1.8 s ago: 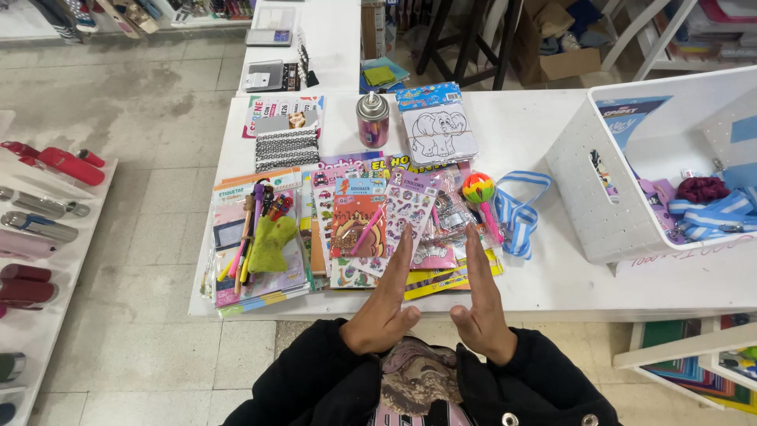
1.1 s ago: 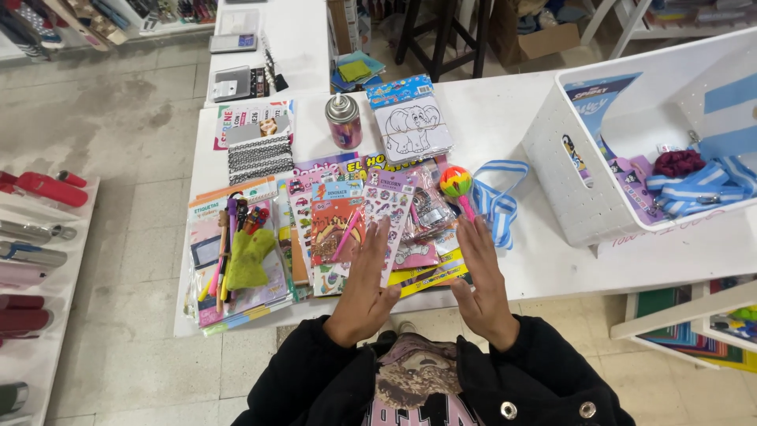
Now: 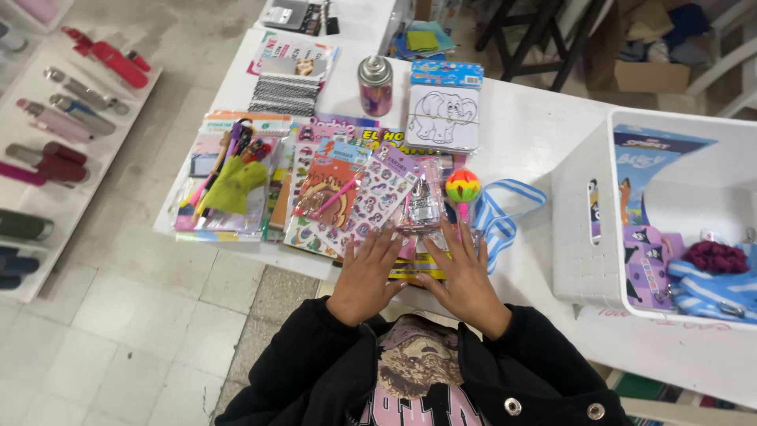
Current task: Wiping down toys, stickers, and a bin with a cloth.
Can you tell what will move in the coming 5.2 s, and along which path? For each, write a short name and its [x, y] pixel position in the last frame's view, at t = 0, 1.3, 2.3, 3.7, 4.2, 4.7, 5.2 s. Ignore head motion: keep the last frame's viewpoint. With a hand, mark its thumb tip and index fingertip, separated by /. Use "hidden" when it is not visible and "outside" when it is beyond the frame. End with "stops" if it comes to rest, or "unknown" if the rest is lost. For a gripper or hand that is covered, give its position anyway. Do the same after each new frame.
lime green cloth: [235, 186] [222, 176] [332, 242] [377, 230] [405, 250] [401, 252] [379, 244]
left hand: [404, 285]/[398, 240] [269, 200]/[255, 152] [323, 227]/[322, 221] [365, 251]/[374, 218] [387, 269]/[400, 236] [383, 278]/[389, 259] [368, 252]/[366, 256]
right hand: [421, 279]/[426, 239] [321, 237]/[322, 200] [335, 230]/[345, 210] [374, 257]/[390, 232] [393, 277]/[401, 264] [380, 281]/[391, 272] [370, 263]/[385, 255]

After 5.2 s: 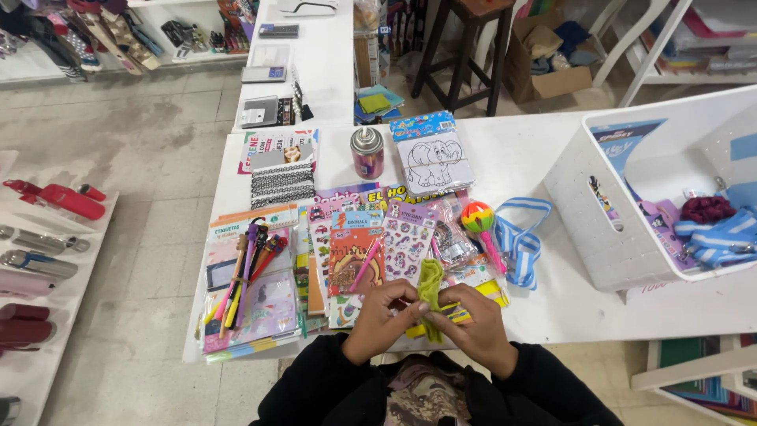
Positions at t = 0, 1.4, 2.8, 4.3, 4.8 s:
lime green cloth: [431, 293] [447, 306] [625, 345] [745, 213] [687, 236]
purple Kuromi bead kit: [665, 225] [665, 225] [665, 225] [665, 225] [695, 257]
left hand: [424, 305]/[421, 310] [417, 296]/[415, 298] [613, 355]/[623, 324] [727, 222]/[735, 205] [703, 243]/[703, 205]
right hand: [429, 315]/[440, 303] [481, 331]/[465, 263] [630, 357]/[640, 314] [741, 216]/[685, 185] [673, 229]/[644, 218]

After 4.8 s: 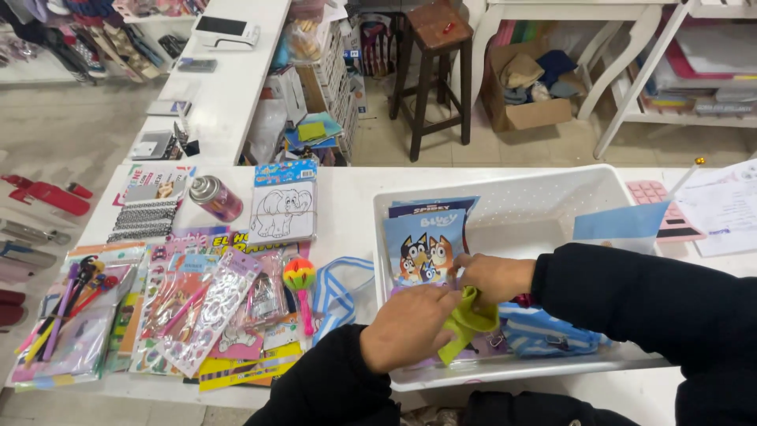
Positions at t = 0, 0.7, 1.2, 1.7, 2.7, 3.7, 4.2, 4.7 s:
lime green cloth: [466, 322] [477, 304] [491, 284] [461, 423] [152, 413] [118, 415] [142, 380] [177, 362]
purple Kuromi bead kit: [471, 346] [458, 334] [468, 296] [453, 336] [182, 364] [163, 332] [202, 364] [199, 346]
left hand: [446, 337]/[457, 296] [453, 324]/[448, 268] [415, 307]/[420, 301] [405, 402]/[395, 353] [140, 424]/[142, 388] [123, 378]/[125, 344] [161, 397]/[163, 371] [154, 387]/[158, 356]
right hand: [478, 309]/[459, 292] [501, 280]/[462, 280] [520, 261]/[516, 262] outside [158, 414]/[134, 391] [136, 416]/[96, 408] [148, 376]/[125, 364] [183, 361]/[166, 349]

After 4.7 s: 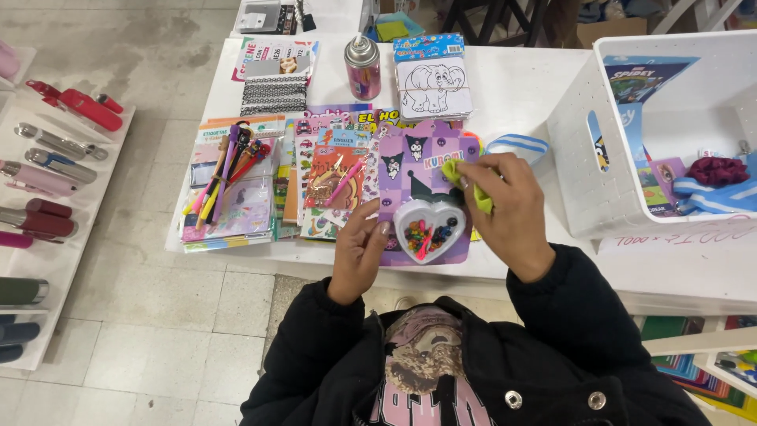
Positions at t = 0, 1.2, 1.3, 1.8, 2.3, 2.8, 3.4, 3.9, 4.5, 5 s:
lime green cloth: [466, 183] [452, 237] [464, 229] [443, 231] [453, 221] [474, 172] [419, 202] [437, 214] [456, 227] [621, 222]
purple Kuromi bead kit: [426, 193] [401, 172] [409, 178] [426, 177] [408, 184] [434, 200] [437, 196] [348, 149] [347, 175] [347, 175]
left hand: [385, 230]/[382, 202] [364, 199]/[364, 180] [367, 202]/[367, 184] [402, 232]/[410, 216] [368, 229]/[320, 189] [395, 240]/[400, 214] [395, 236]/[399, 208] [328, 204]/[324, 201] [453, 253]/[458, 210] [573, 206]/[584, 195]
right hand: [464, 185]/[460, 167] [440, 245]/[434, 238] [452, 234]/[446, 226] [433, 219]/[439, 189] [437, 195]/[437, 176] [477, 167]/[484, 155] [437, 204]/[423, 177] [405, 243]/[386, 225] [463, 226]/[464, 205] [629, 237]/[648, 203]

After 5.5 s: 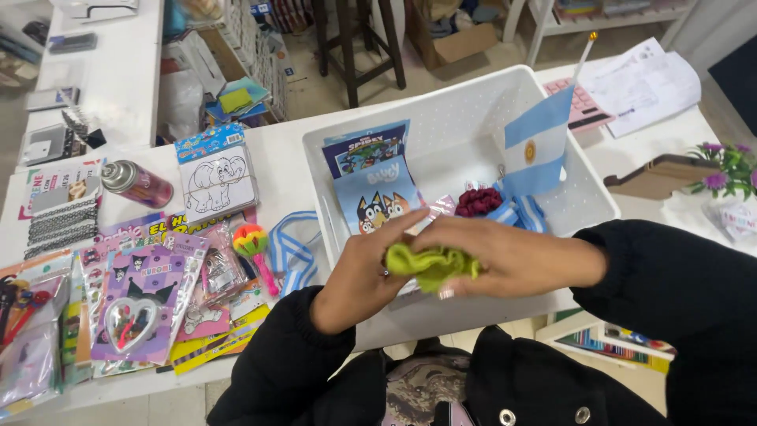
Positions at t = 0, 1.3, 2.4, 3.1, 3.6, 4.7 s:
lime green cloth: [431, 265] [408, 246] [413, 281] [223, 346] [139, 375] outside
Bluey coloring book: [378, 204] [387, 223] [431, 281] [258, 371] [207, 395] [164, 360]
left hand: [415, 271]/[426, 208] [380, 261]/[383, 242] [396, 325]/[350, 270] [211, 417]/[197, 384] outside/[150, 399] outside/[134, 395]
right hand: [446, 283]/[419, 234] [405, 200]/[407, 207] [409, 349]/[379, 340] [248, 372]/[214, 369] [155, 416]/[115, 406] outside

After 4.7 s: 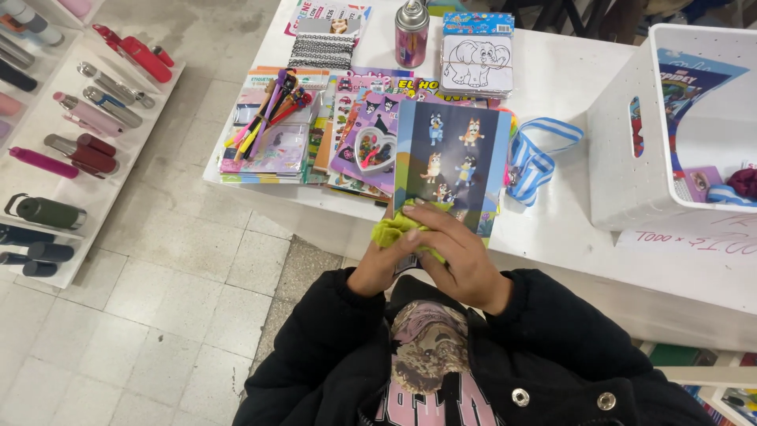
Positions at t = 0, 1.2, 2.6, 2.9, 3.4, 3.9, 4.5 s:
lime green cloth: [405, 228] hidden [430, 85] [439, 117] [511, 180] [737, 174] [748, 132]
Bluey coloring book: [450, 172] [386, 127] [393, 137] [386, 129] [394, 117] stops
left hand: [408, 228]/[416, 190] [373, 198]/[350, 115] [356, 162]/[363, 167] [349, 145]/[336, 131] [476, 209]/[493, 173] [639, 219]/[687, 180] [732, 125]/outside
right hand: [421, 249]/[415, 232] [375, 145]/[378, 130] [442, 120]/[428, 92] [458, 148]/[443, 113] [513, 219]/[507, 183] [736, 219]/[748, 181] outside

